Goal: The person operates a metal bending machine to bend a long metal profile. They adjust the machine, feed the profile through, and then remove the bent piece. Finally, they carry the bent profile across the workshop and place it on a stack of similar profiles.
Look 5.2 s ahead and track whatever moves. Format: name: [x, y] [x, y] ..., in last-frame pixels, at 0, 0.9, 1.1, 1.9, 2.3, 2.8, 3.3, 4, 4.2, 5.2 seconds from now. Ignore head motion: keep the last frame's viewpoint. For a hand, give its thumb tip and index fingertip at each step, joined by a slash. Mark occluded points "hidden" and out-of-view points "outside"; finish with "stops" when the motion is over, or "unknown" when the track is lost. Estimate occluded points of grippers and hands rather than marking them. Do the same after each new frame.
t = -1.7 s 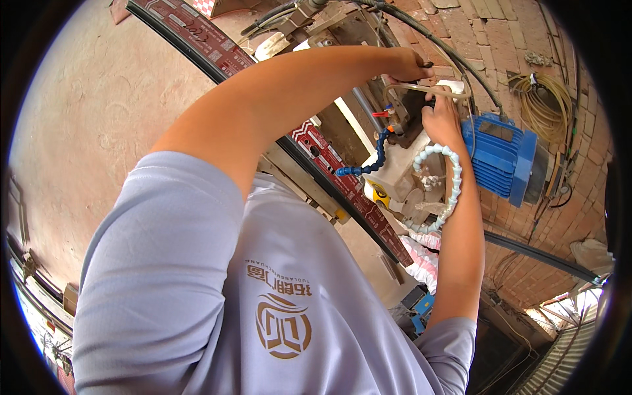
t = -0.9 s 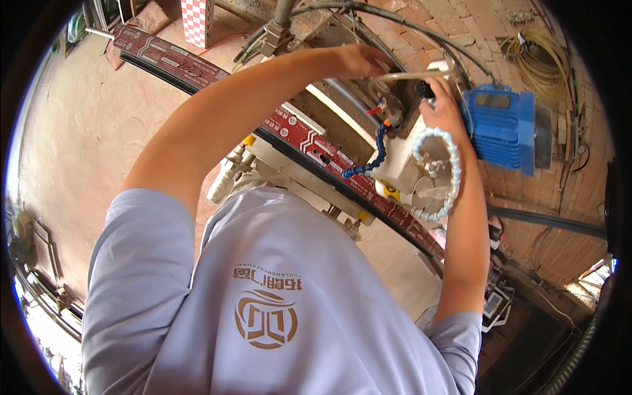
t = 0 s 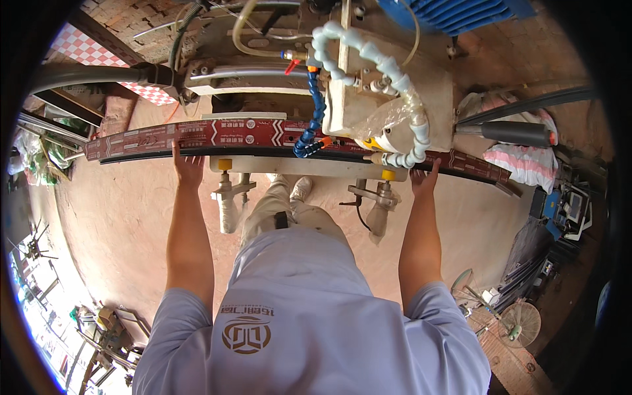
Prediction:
long metal profile with red protective film: [314, 141] [314, 156] [317, 158] [277, 207] [245, 207] [240, 211] [267, 214] [295, 208] [295, 205] [299, 195]
left hand: [174, 145]/[186, 140] [160, 160]/[165, 163] [161, 155]/[166, 158] [153, 192]/[158, 186] [173, 187]/[179, 182] [185, 188]/[195, 181] [162, 181]/[169, 173] [157, 193]/[167, 185] [163, 192]/[171, 184] [170, 186]/[179, 187]
right hand: [439, 161]/[428, 161] [450, 171]/[443, 164] [455, 179]/[448, 171] [451, 225]/[448, 208] [456, 239]/[458, 220] [462, 267]/[463, 239] [465, 252]/[464, 228] [442, 218]/[433, 204] [436, 215]/[427, 203] [428, 214]/[413, 207]

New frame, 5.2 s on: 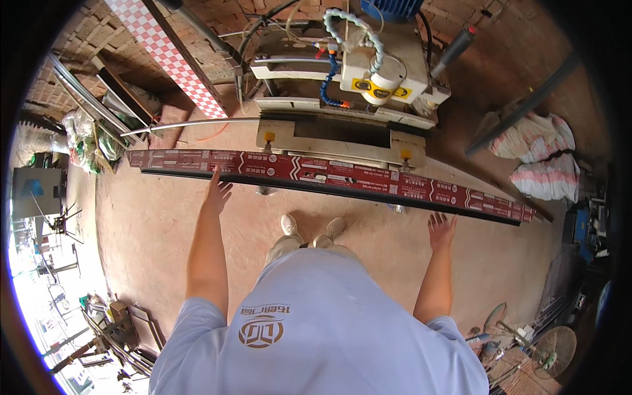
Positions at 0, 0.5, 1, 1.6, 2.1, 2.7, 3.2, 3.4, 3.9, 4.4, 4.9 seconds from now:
red air blow gun with orange coiled hose: [259, 148] [259, 148] [259, 148] [259, 148] [270, 159] [262, 191] [253, 235] [268, 246] [336, 263] [375, 259] [317, 252]
left hand: [215, 167]/[222, 176] [228, 221]/[222, 225] [244, 211]/[240, 210] [271, 177]/[266, 169] [286, 172]/[284, 166] [263, 192]/[259, 187] [269, 237]/[268, 231] [282, 243]/[277, 236] [330, 276]/[338, 244] [274, 259]/[274, 244] [230, 290]/[227, 283]
right hand: [454, 216]/[440, 213] [426, 241]/[436, 236] [361, 203]/[371, 178] [363, 199]/[369, 174] [368, 199]/[368, 173] [362, 196]/[365, 174] [347, 188]/[360, 168] [349, 213]/[365, 193] [327, 247]/[323, 239] [386, 238]/[369, 232] [331, 231]/[319, 238]

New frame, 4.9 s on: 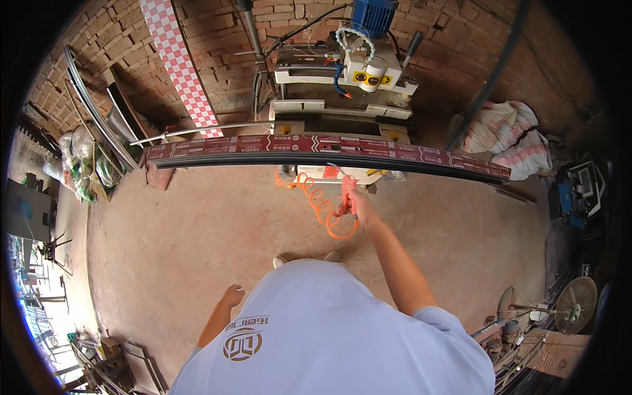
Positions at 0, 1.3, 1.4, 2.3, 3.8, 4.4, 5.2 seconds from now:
long metal profile with red protective film: [337, 147] [337, 147] [337, 147] [337, 147] [329, 156] [331, 161] [343, 171]
red air blow gun with orange coiled hose: [348, 189] [257, 170] [263, 157] [385, 202] [414, 156] [411, 148] [402, 162]
left hand: [244, 292]/[240, 288] [250, 306]/[246, 303] [250, 310]/[246, 307] [234, 302]/[233, 298] [313, 160]/[314, 140] [316, 161]/[314, 148] [314, 171]/[315, 167]
right hand: [350, 185]/[339, 201] [262, 157]/[259, 175] [263, 150]/[257, 168] [392, 195]/[377, 203] [403, 170]/[393, 169] [402, 170]/[392, 167] [391, 190]/[386, 194]

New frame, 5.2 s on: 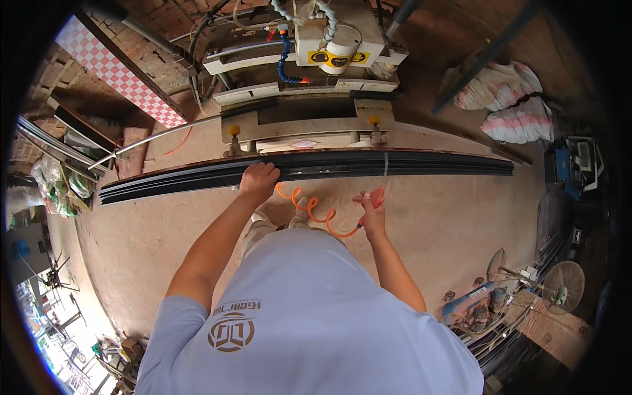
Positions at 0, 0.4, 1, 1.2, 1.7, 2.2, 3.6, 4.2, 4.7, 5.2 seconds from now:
long metal profile with red protective film: [311, 165] [308, 159] [300, 148] stops
red air blow gun with orange coiled hose: [376, 198] [357, 209] [338, 194] [326, 191] [327, 183] [321, 191] [327, 218] [278, 202] [339, 204] [324, 200]
left hand: [273, 180]/[273, 178] [273, 185]/[271, 180] [215, 288]/[213, 287] [224, 287]/[224, 286] [230, 285]/[231, 286] [214, 276]/[221, 278] [220, 277]/[221, 278] [220, 278]/[220, 278] [215, 273]/[216, 273] [231, 218]/[229, 208]
right hand: [367, 194]/[363, 195] [350, 205]/[344, 215] [331, 188]/[327, 198] [322, 185]/[317, 197] [319, 176]/[315, 189] [315, 186]/[313, 196] [337, 204]/[339, 213] [272, 202]/[277, 208] [328, 203]/[330, 214] [319, 201]/[323, 214]

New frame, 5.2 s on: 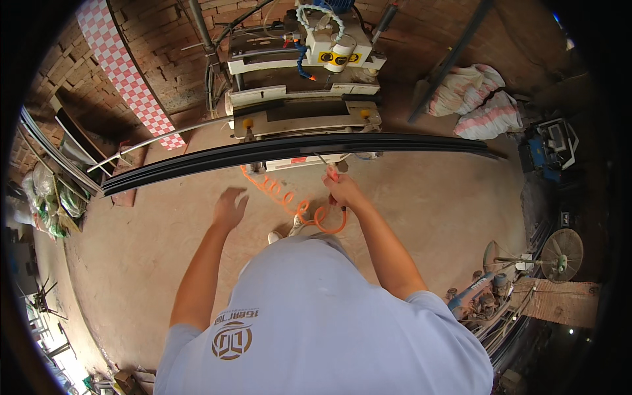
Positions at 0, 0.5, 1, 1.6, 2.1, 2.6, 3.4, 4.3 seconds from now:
long metal profile with red protective film: [303, 145] [311, 146] [317, 150] [310, 146] [300, 144] [302, 141] [317, 138] [302, 140]
red air blow gun with orange coiled hose: [333, 176] [374, 172] [376, 169] [383, 183] [356, 181] [347, 184] [340, 169] [326, 166]
left hand: [246, 200]/[244, 192] [298, 153]/[290, 129] [303, 167]/[292, 138] [298, 161]/[289, 126] [244, 175]/[231, 146] [241, 180]/[227, 147] stops
right hand: [329, 177]/[333, 191] [374, 164]/[362, 165] [380, 158]/[368, 160] [373, 177]/[367, 184] [344, 178]/[340, 192] [345, 180]/[350, 187] [340, 172]/[342, 175] [320, 164]/[317, 177]

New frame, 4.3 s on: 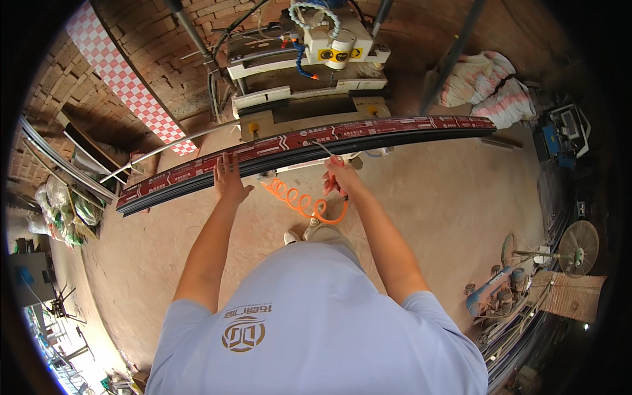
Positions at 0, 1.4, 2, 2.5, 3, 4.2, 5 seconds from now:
long metal profile with red protective film: [310, 140] [310, 141] [308, 142] [310, 142] [311, 143] [295, 144] [318, 147]
red air blow gun with orange coiled hose: [335, 167] [325, 146] [332, 166] [330, 161] [358, 181] [279, 208] [255, 214]
right hand: [328, 165]/[326, 177] [327, 169]/[327, 162] [328, 169]/[335, 175] [326, 164]/[335, 171] [355, 181]/[357, 191] [273, 218]/[275, 205] [326, 130]/[328, 125]

